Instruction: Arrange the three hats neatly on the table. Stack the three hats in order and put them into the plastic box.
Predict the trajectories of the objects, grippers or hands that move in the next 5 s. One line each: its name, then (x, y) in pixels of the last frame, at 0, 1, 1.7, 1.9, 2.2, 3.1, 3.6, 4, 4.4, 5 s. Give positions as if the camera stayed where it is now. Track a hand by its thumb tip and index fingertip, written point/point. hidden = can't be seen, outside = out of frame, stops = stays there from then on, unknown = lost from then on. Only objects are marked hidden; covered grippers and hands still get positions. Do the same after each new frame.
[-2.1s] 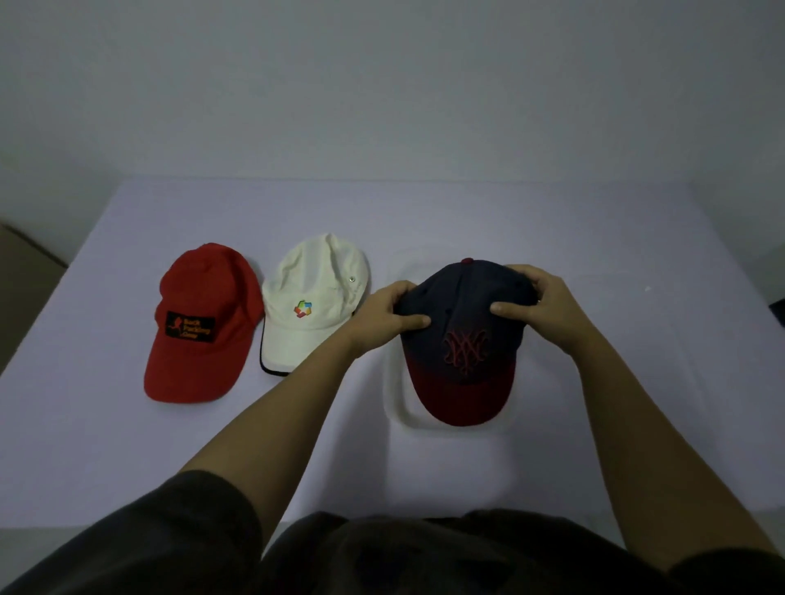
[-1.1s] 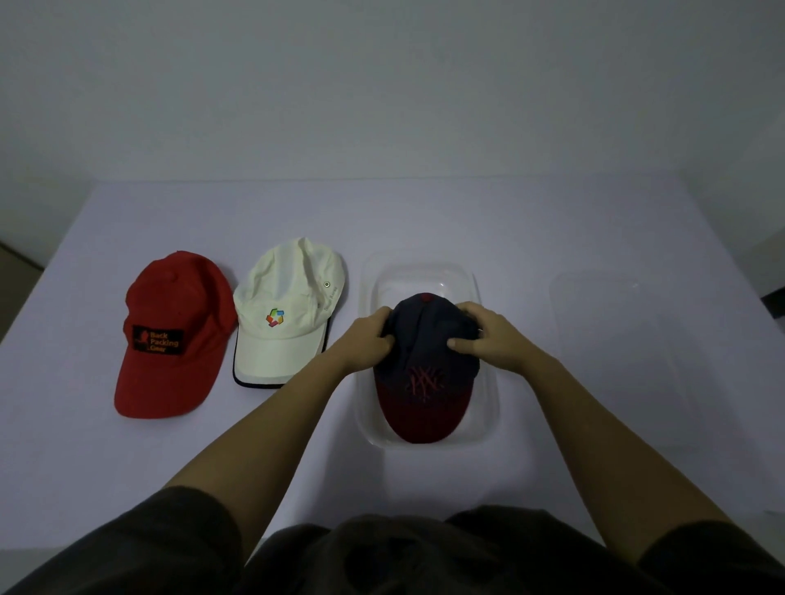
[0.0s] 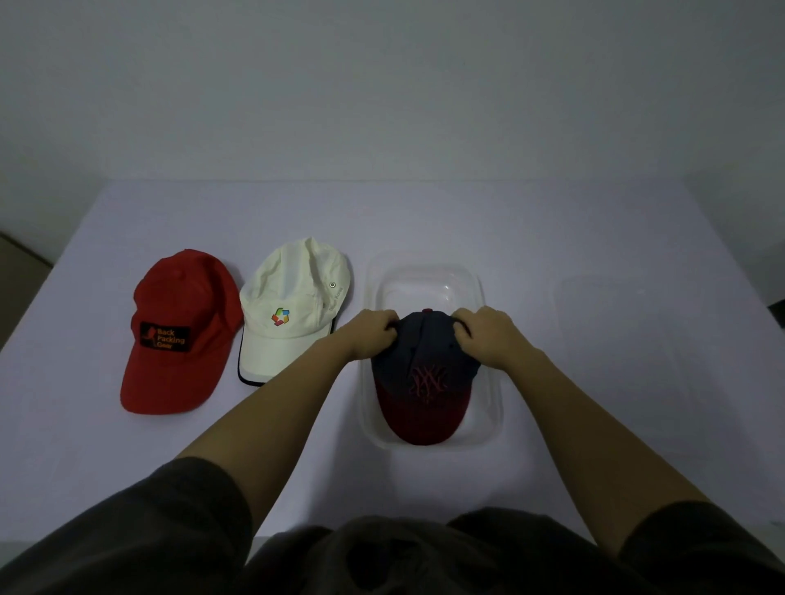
navy cap with dark red brim: (426, 374) (417, 361) stops
white cap with colorful logo: (288, 312) (288, 312) (284, 311) (283, 312) (287, 322) (272, 341) (261, 350) (253, 352) (258, 367) (263, 380)
left hand: (390, 328)/(396, 330) (358, 304)/(363, 288) (257, 331)/(243, 331) (261, 324)/(250, 323) (262, 317)/(248, 307) (237, 327)/(231, 316) (190, 329)/(179, 313) (186, 349)/(201, 315) (217, 384)/(227, 338) (220, 360)/(223, 360)
right hand: (458, 323)/(456, 323) (442, 294)/(441, 286) (288, 312)/(316, 297) (290, 311)/(315, 300) (292, 313)/(319, 296) (293, 309)/(304, 317) (313, 304)/(308, 310) (299, 324)/(296, 308) (283, 370)/(285, 342) (285, 346)/(305, 348)

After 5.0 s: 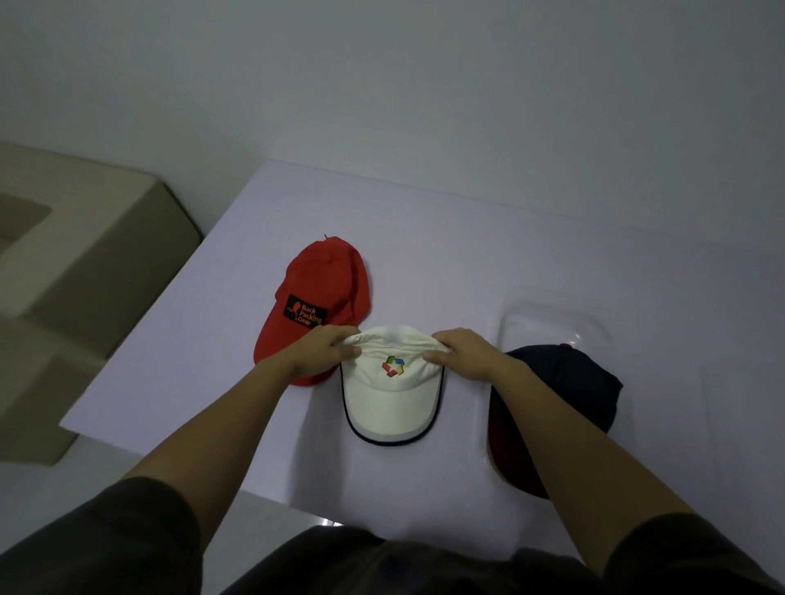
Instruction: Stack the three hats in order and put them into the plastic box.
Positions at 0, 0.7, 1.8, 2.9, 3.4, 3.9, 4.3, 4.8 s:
white cap with colorful logo: (392, 380) (390, 384) (386, 387) (383, 374) (405, 336) (564, 280) (584, 289) (568, 329)
left hand: (361, 351)/(366, 352) (364, 332)/(367, 348) (357, 346)/(355, 356) (362, 347)/(356, 340) (374, 302)/(376, 299) (544, 244)/(515, 255) (560, 267)/(556, 261) (555, 310)/(537, 316)
right hand: (421, 353)/(433, 359) (411, 353)/(416, 340) (410, 335)/(419, 364) (406, 356)/(405, 346) (423, 320)/(425, 315) (602, 273)/(604, 263) (611, 294)/(610, 289) (589, 335)/(591, 337)

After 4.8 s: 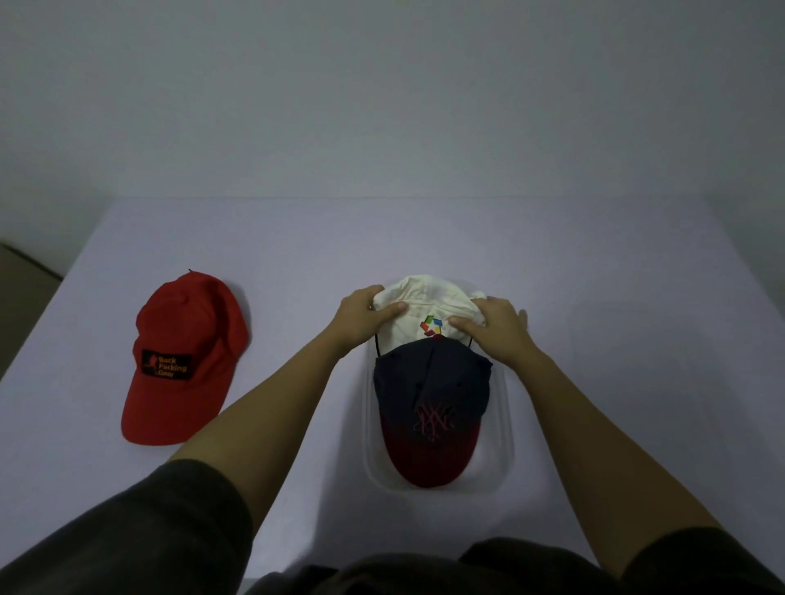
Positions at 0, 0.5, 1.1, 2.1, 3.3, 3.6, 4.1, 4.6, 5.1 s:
white cap with colorful logo: (428, 315) (432, 325) (429, 338) stops
red cap with black patch: (182, 357) (182, 357) (182, 357) (182, 357) (187, 355) (192, 357) (230, 372) (258, 394) (257, 408)
left hand: (407, 302)/(398, 310) (407, 332)/(394, 332) (407, 374)/(402, 334) (391, 356)/(388, 319) (146, 353)/(142, 347) (153, 357)/(139, 349) (182, 367)/(186, 351) (207, 376)/(213, 344) (225, 390)/(220, 376)
right hand: (448, 316)/(457, 316) (460, 329)/(463, 334) (450, 369)/(458, 355) (449, 363)/(457, 335) (163, 359)/(216, 334) (190, 357)/(223, 337) (228, 357)/(230, 343) (255, 376)/(254, 350) (268, 388)/(273, 354)

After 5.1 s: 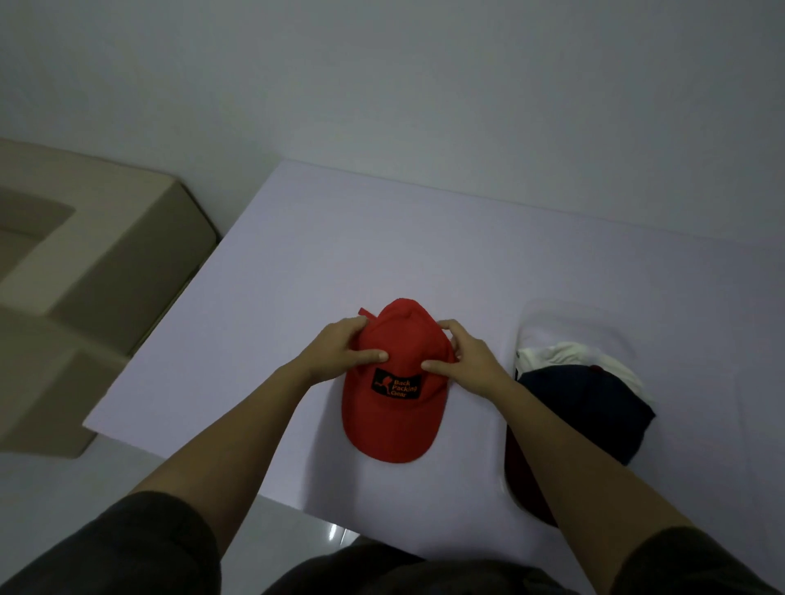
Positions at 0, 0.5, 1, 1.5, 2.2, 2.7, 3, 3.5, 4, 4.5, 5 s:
red cap with black patch: (396, 380) (396, 388) (401, 399) (403, 405) (406, 407) (404, 412) (407, 408) (408, 384) (510, 328) (634, 256) (647, 275)
left hand: (389, 356)/(380, 342) (378, 356)/(373, 353) (391, 350)/(394, 347) (391, 342)/(384, 356) (394, 353)/(395, 347) (391, 364)/(397, 366) (391, 374)/(395, 370) (395, 352)/(397, 343) (490, 278)/(499, 274) (615, 225)/(618, 220) (634, 248)/(634, 243)
right hand: (421, 365)/(427, 335) (420, 351)/(428, 347) (422, 356)/(420, 345) (422, 353)/(417, 357) (418, 350)/(412, 353) (416, 372)/(413, 368) (415, 362)/(407, 360) (416, 328)/(409, 330) (532, 262)/(525, 251) (669, 246)/(696, 219) (593, 421)/(602, 357)

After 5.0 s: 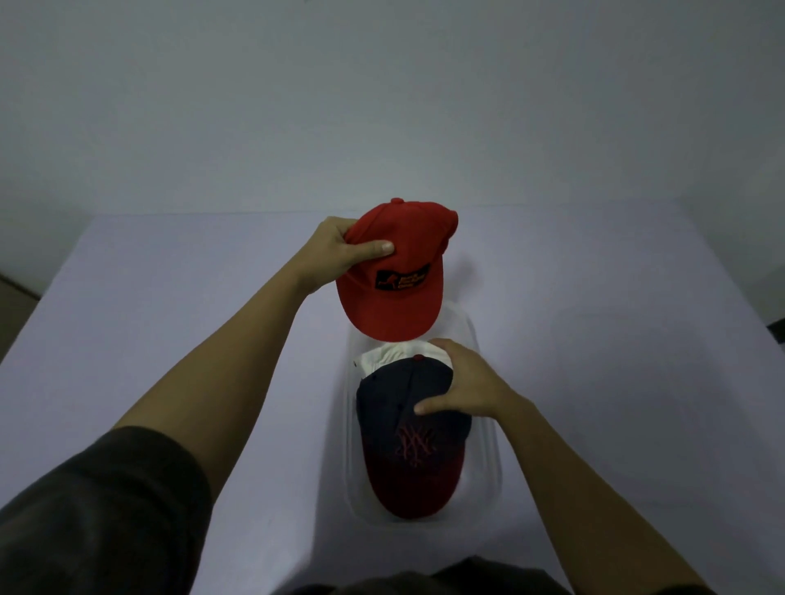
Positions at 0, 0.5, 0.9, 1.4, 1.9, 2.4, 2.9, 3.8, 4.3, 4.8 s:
red cap with black patch: (396, 271) (410, 288) (414, 316) (415, 322) (414, 330) stops
left hand: (392, 246)/(394, 240) (407, 270)/(409, 266) (415, 303)/(414, 308) (416, 315)/(416, 319) (411, 315)/(410, 315) (407, 315)/(402, 315) (398, 312)/(392, 304) (384, 340)/(383, 305) (376, 331)/(375, 323) (369, 336)/(367, 314)
right hand: (411, 411)/(422, 345) (412, 414)/(424, 346) (411, 414)/(423, 345) (440, 343)/(458, 292) (429, 332)/(448, 324) (427, 322)/(441, 316) (427, 315)/(441, 327) (430, 324)/(440, 309) (441, 337)/(445, 316) (445, 343)/(458, 312)

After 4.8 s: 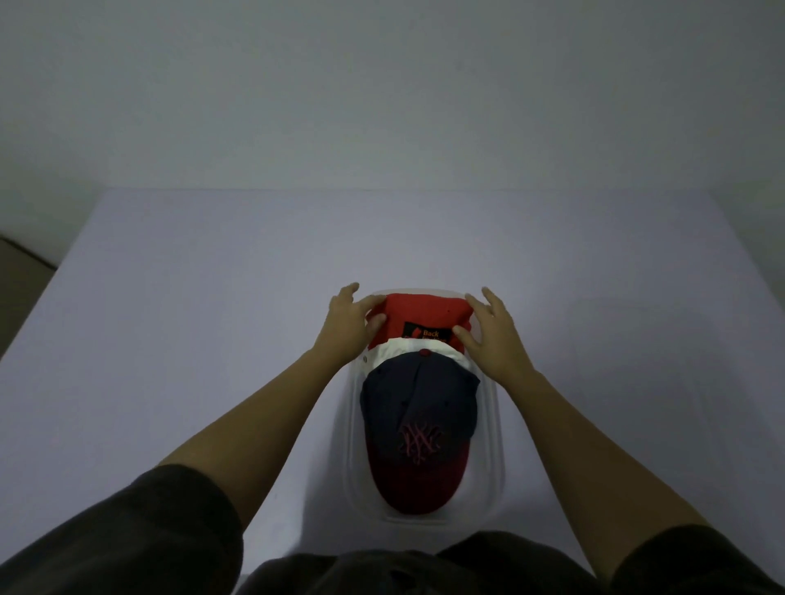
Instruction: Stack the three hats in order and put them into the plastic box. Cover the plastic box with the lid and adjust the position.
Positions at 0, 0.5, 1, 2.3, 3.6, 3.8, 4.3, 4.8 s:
clear plastic lid: (645, 393) (645, 393) (645, 393) (483, 346) (422, 399) stops
left hand: (380, 317)/(379, 295) (365, 323)/(357, 286) (558, 369)/(546, 337) (430, 368)/(412, 337) (375, 398)/(357, 377) stops
right hand: (457, 328)/(471, 297) (482, 330)/(493, 312) (668, 374)/(683, 359) (544, 356)/(576, 333) (469, 390)/(496, 361) (469, 390)/(490, 377) (467, 374)/(478, 371) (486, 332)/(478, 345)

